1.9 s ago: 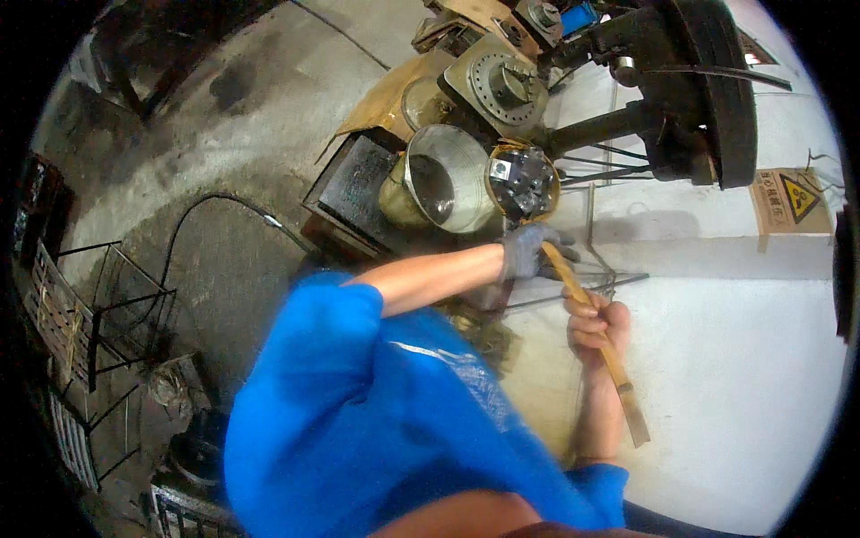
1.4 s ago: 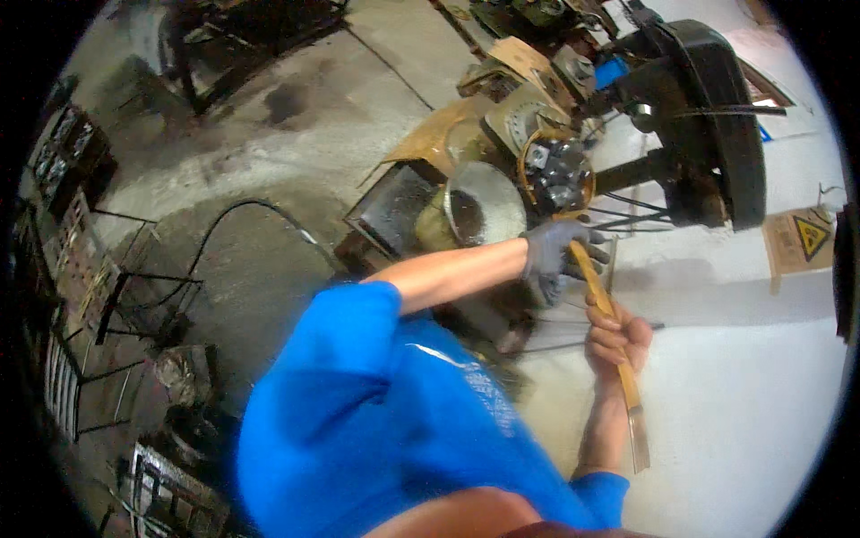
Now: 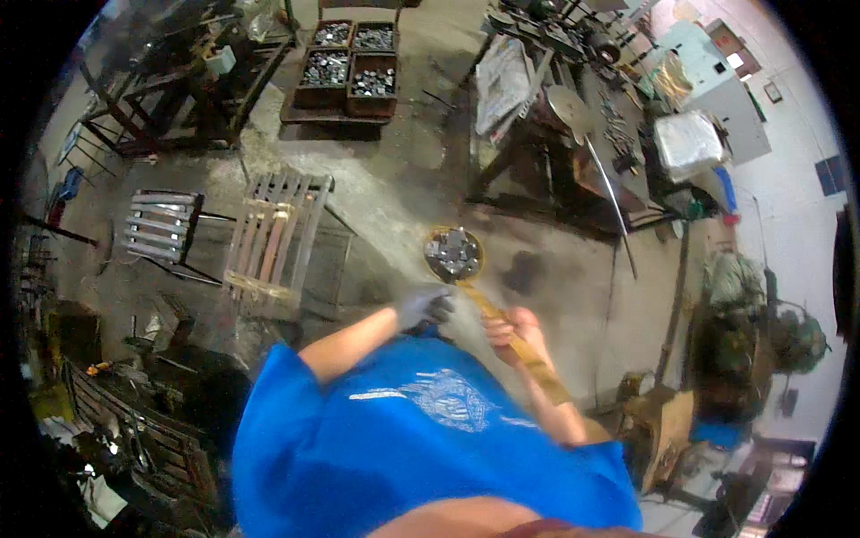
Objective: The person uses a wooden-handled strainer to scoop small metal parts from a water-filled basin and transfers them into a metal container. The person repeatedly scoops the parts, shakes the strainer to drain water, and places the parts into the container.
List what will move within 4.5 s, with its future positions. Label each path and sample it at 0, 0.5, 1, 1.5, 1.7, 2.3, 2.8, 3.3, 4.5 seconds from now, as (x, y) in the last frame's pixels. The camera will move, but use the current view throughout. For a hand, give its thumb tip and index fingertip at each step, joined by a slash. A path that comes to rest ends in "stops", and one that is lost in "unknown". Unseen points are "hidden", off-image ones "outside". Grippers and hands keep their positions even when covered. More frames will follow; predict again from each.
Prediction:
wooden-handled woven strainer: (474, 293) (471, 173) (438, 69) (393, 72) (386, 71) (390, 48) (368, 53) (314, 72) (300, 150)
pile of small metal parts: (453, 253) (443, 106) (414, 28) (373, 60) (371, 60) (371, 60) hidden hidden hidden
left hand: (447, 290)/(450, 295) (313, 214)/(317, 211) (298, 155)/(308, 160) (326, 205)/(328, 211) (355, 181)/(352, 190) (341, 186)/(336, 195) (339, 216)/(335, 218) (447, 330)/(443, 329) (512, 363)/(504, 365)
right hand: (512, 312)/(492, 314) (497, 175)/(482, 178) (447, 62)/(448, 66) (403, 95)/(405, 98) (396, 91)/(402, 93) (401, 73)/(405, 76) (396, 65)/(395, 67) (344, 108)/(348, 107) (334, 150)/(339, 153)

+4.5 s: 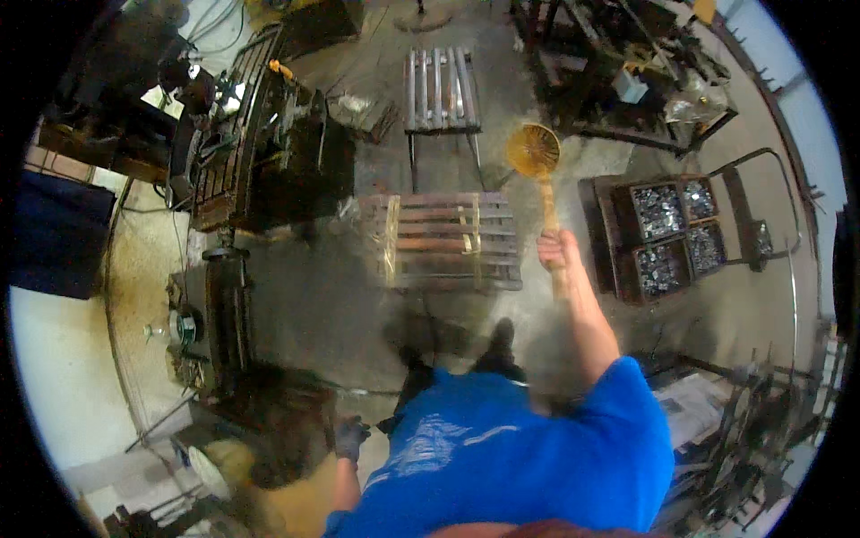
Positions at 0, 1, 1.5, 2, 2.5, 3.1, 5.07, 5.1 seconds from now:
wooden-handled woven strainer: (547, 194) (297, 168) (246, 159) (207, 234) (199, 258) (206, 295) (150, 283) (150, 281)
left hand: (359, 423)/(358, 416) (251, 370)/(254, 369) (196, 312)/(198, 309) (170, 184)/(177, 175) (194, 132)/(196, 120) (221, 112)/(223, 106) (148, 239)/(144, 235) (150, 250)/(145, 248)
right hand: (553, 230)/(552, 236) (299, 202)/(299, 205) (246, 204)/(253, 198) (202, 300)/(206, 291) (185, 316)/(186, 317) (182, 329)/(180, 326) (132, 334)/(146, 319) (131, 333)/(146, 320)

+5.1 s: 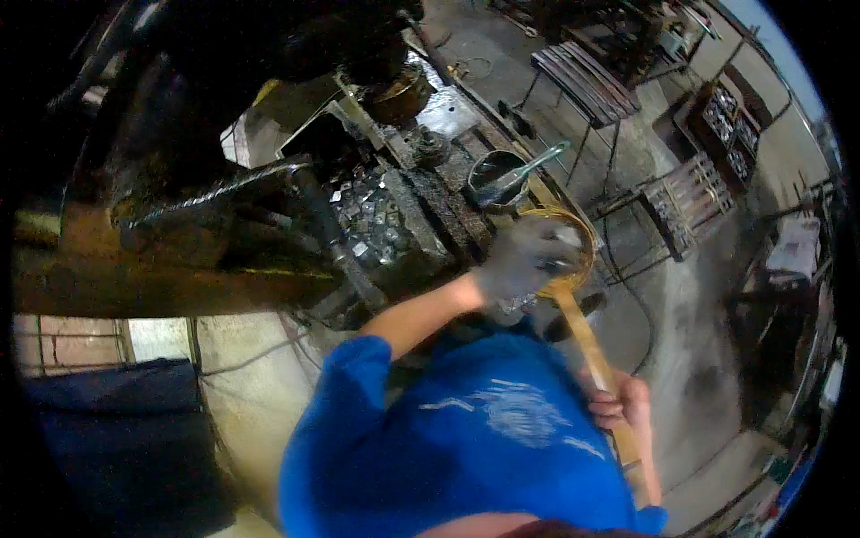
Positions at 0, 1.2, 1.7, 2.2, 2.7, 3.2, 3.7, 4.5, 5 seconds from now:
wooden-handled woven strainer: (568, 307) (563, 320) (554, 322) (552, 328) (552, 330) (553, 327) (563, 313) (575, 316) (572, 311)
handful of square metal nuts: (562, 247) (554, 275) (548, 274) (547, 280) (548, 280) (548, 273) (553, 259) hidden hidden
handful of square metal nuts: hidden hidden hidden hidden hidden hidden hidden (567, 256) (551, 266)
left hand: (548, 259)/(564, 247) (360, 150)/(355, 145) (356, 155)/(350, 150) (353, 156)/(348, 151) (360, 146)/(354, 142) (348, 144)/(341, 141) (324, 147)/(325, 146) (569, 272)/(579, 249) (343, 183)/(326, 168)
right hand: (630, 380)/(587, 370) (637, 380)/(573, 410) (594, 423)/(564, 405) (585, 428)/(558, 408) (588, 429)/(559, 410) (588, 417)/(556, 404) (599, 379)/(568, 368) (619, 358)/(588, 354) (629, 363)/(591, 361)

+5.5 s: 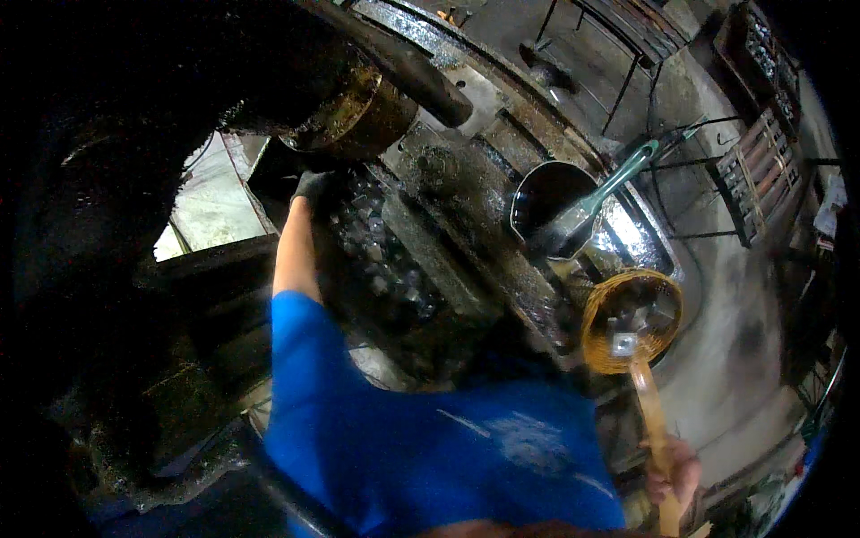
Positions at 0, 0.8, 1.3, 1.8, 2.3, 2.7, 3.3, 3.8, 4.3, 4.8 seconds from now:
handful of square metal nuts: hidden hidden hidden hidden (319, 203) (565, 322) (624, 342) (628, 342) (631, 349) (634, 351)
left hand: (345, 170)/(338, 154) (342, 168)/(330, 159) (343, 164)/(330, 160) (337, 164)/(322, 165) (306, 187)/(309, 179) (581, 323)/(576, 310) (425, 228)/(407, 197) (332, 167)/(316, 164) (339, 157)/(326, 157) (342, 159)/(327, 158)
right hand: (672, 449)/(644, 446) (663, 470)/(633, 446) (663, 477)/(630, 449) (659, 467)/(627, 450) (675, 452)/(640, 439) (671, 445)/(642, 429) (687, 444)/(647, 424) (687, 459)/(644, 440) (683, 462)/(639, 452) (684, 463)/(640, 458)

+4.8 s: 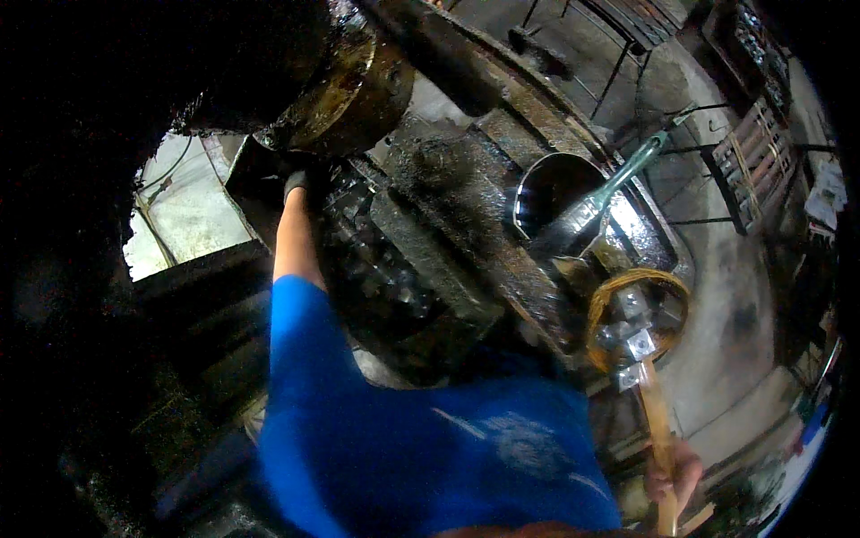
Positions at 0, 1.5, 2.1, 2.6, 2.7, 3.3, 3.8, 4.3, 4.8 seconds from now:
wooden-handled woven strainer: (649, 383) (656, 392) (665, 405) (674, 406) (674, 408) (671, 408) (664, 403) (665, 402) (649, 380)
handful of square metal nuts: hidden (389, 303) (656, 341) (674, 359) (669, 359) (671, 360) hidden hidden hidden
left hand: (320, 154)/(304, 154) (381, 299)/(354, 263) (653, 342)/(676, 321) (643, 378)/(665, 360) (608, 379)/(632, 369) (640, 324)/(642, 320) (684, 343)/(700, 329) (664, 341)/(679, 335) (360, 217)/(341, 190)
right hand: (693, 454)/(648, 449) (680, 440)/(650, 426) (688, 431)/(654, 421) (698, 429)/(662, 423) (701, 435)/(663, 426) (704, 431)/(665, 423) (693, 430)/(661, 422) (704, 423)/(668, 416) (678, 432)/(654, 415)

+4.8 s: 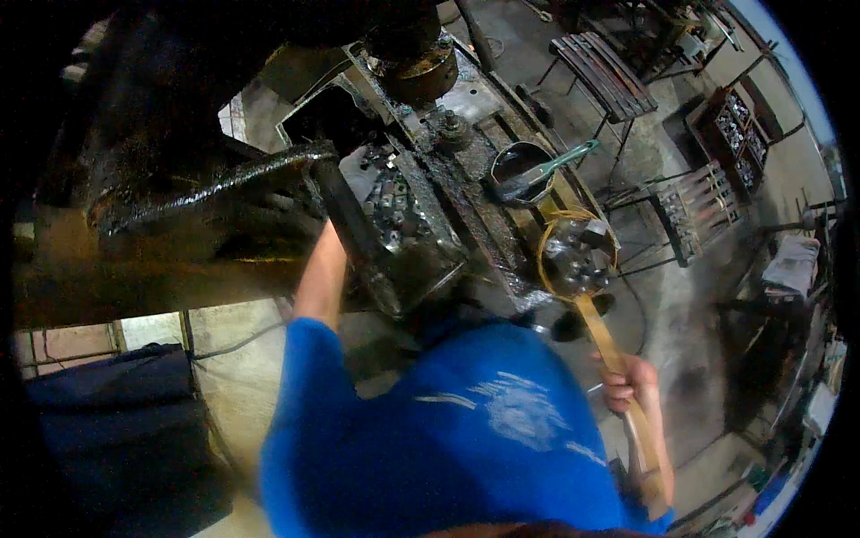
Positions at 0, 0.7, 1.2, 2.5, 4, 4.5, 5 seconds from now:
wooden-handled woven strainer: (590, 315) (590, 322) (589, 317) (595, 323) (599, 331) (593, 328) (580, 340)
handful of square metal nuts: hidden hidden (361, 160) (570, 240) (577, 257) stops
left hand: (385, 168)/(376, 148) (367, 170)/(352, 160) (359, 169)/(354, 157) (567, 254)/(570, 232) (560, 278)/(553, 268) (543, 323)/(544, 316) (599, 348)/(616, 342)
right hand: (624, 363)/(599, 355) (624, 378)/(598, 371) (620, 378)/(591, 365) (616, 362)/(592, 357) (620, 374)/(592, 365) (622, 393)/(603, 386) (594, 435)/(575, 414)

